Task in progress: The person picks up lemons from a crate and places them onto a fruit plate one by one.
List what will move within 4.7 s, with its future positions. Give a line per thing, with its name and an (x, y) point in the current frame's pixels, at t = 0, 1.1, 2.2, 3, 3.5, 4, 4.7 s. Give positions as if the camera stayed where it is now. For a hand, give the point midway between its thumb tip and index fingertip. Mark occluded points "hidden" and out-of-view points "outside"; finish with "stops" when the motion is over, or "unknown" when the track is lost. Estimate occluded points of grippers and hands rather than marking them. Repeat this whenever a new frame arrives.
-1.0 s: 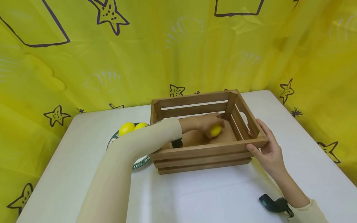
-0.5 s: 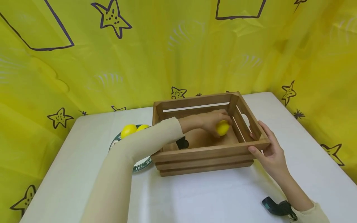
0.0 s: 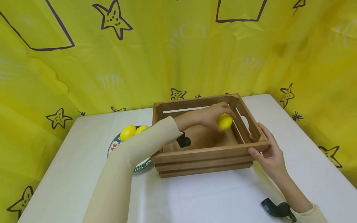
yellow lemon: (225, 121) (222, 91) (173, 87) (137, 110) (129, 125) (127, 142) (128, 150)
left hand: (231, 125) (232, 94) (182, 90) (145, 113) (135, 128) (134, 142) (135, 149)

